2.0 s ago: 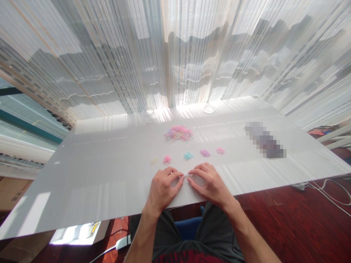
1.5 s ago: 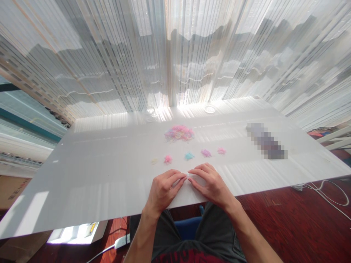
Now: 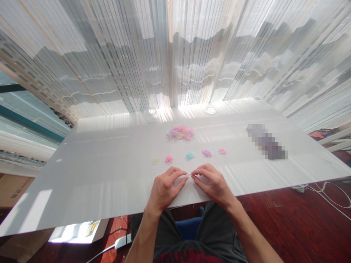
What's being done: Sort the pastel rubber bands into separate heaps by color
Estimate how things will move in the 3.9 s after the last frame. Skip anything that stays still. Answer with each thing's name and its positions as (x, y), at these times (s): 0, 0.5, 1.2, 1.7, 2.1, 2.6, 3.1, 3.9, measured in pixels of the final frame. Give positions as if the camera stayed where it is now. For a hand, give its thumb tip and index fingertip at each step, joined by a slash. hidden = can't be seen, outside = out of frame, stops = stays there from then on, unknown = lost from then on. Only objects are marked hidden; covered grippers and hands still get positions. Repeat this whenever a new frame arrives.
yellow rubber band: hidden (186, 175) (155, 159) (154, 161) (155, 160) hidden hidden hidden
left hand: (185, 178)/(188, 175) (183, 176)/(186, 176) (152, 160)/(153, 160) (151, 162)/(152, 162) (154, 163)/(152, 157) (154, 163)/(154, 157) (154, 162)/(155, 158) (185, 178)/(187, 173)

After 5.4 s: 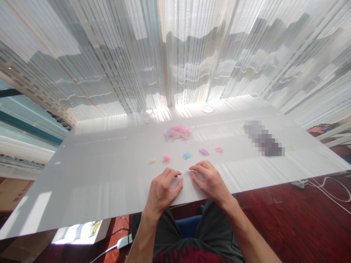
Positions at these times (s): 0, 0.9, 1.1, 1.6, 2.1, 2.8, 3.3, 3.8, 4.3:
right hand: (193, 171)/(189, 171) (189, 177)/(186, 177) (190, 177)/(186, 176) (189, 178)/(186, 178) (189, 178)/(184, 174) (190, 177)/(186, 177) (190, 177)/(188, 179) (190, 178)/(186, 178) (191, 178)/(188, 180)

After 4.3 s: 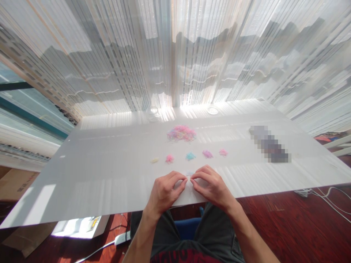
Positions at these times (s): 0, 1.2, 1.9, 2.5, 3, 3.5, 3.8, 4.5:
yellow rubber band: (189, 178) (152, 161) (154, 160) hidden hidden hidden hidden hidden
left hand: (185, 180)/(187, 181) (148, 160)/(149, 160) (149, 161)/(150, 161) (187, 177)/(188, 173) (185, 174)/(186, 175) (184, 174)/(186, 175) (186, 175)/(187, 173) (186, 176)/(188, 176)
right hand: (194, 179)/(191, 181) (195, 176)/(193, 180) (196, 176)/(193, 179) (198, 171)/(194, 171) (194, 175)/(194, 177) (196, 174)/(194, 175) (196, 173)/(194, 174) (195, 175)/(192, 175)

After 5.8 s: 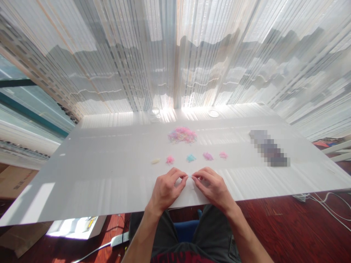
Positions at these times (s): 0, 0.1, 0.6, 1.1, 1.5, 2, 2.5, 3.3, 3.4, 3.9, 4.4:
blue rubber band: hidden hidden hidden (185, 168) (188, 157) hidden hidden hidden hidden hidden hidden
left hand: (185, 178)/(187, 179) (185, 177)/(187, 178) (184, 178)/(187, 179) (183, 169)/(185, 169) (185, 160)/(186, 158) (183, 172)/(184, 169) (183, 177)/(184, 177) (182, 182)/(186, 181) stops
right hand: (194, 177)/(193, 179) (195, 177)/(193, 179) (195, 178)/(193, 179) (198, 175)/(197, 179) (202, 172)/(201, 176) (202, 172)/(200, 176) (193, 178)/(191, 174) (192, 180)/(190, 180) stops

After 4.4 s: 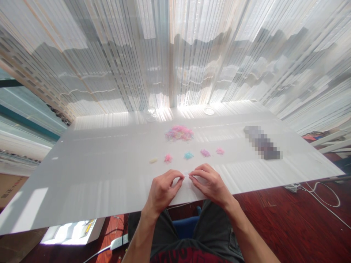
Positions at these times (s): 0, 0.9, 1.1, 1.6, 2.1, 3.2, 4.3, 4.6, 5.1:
purple rubber band: hidden (199, 165) (208, 153) (209, 154) (209, 153) hidden hidden hidden hidden
left hand: (181, 179)/(183, 179) (178, 175)/(179, 176) (178, 175)/(178, 176) (178, 176)/(179, 179) (175, 175)/(177, 178) (184, 176)/(185, 173) (179, 172)/(181, 172) (180, 173)/(182, 173) (183, 177)/(186, 177)
right hand: (192, 176)/(189, 177) (202, 166)/(198, 166) (210, 156)/(207, 156) (212, 155)/(209, 155) (212, 157)/(208, 153) (191, 173)/(190, 174) (192, 172)/(190, 174) (193, 171)/(191, 173) (193, 176)/(190, 173)

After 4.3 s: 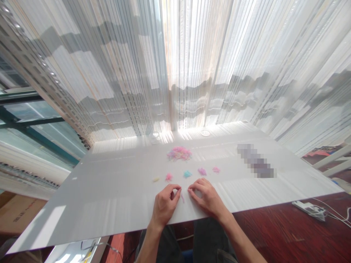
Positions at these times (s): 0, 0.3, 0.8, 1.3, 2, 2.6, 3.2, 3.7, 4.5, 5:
blue rubber band: hidden hidden hidden hidden (192, 180) (184, 170) (188, 173) hidden hidden hidden
left hand: (179, 190)/(181, 190) (179, 191)/(181, 191) (182, 195)/(185, 195) (182, 196)/(186, 196) (180, 193)/(181, 197) (181, 192)/(182, 197) (181, 192)/(181, 197) (178, 190)/(179, 195) (179, 191)/(179, 196) (179, 192)/(181, 193)
right hand: (190, 190)/(189, 192) (191, 189)/(190, 191) (191, 194)/(188, 191) (191, 194)/(188, 195) (193, 182)/(192, 183) (186, 172)/(184, 171) (190, 173)/(189, 175) (193, 176)/(190, 177) (193, 194)/(189, 194) (194, 191)/(191, 194)

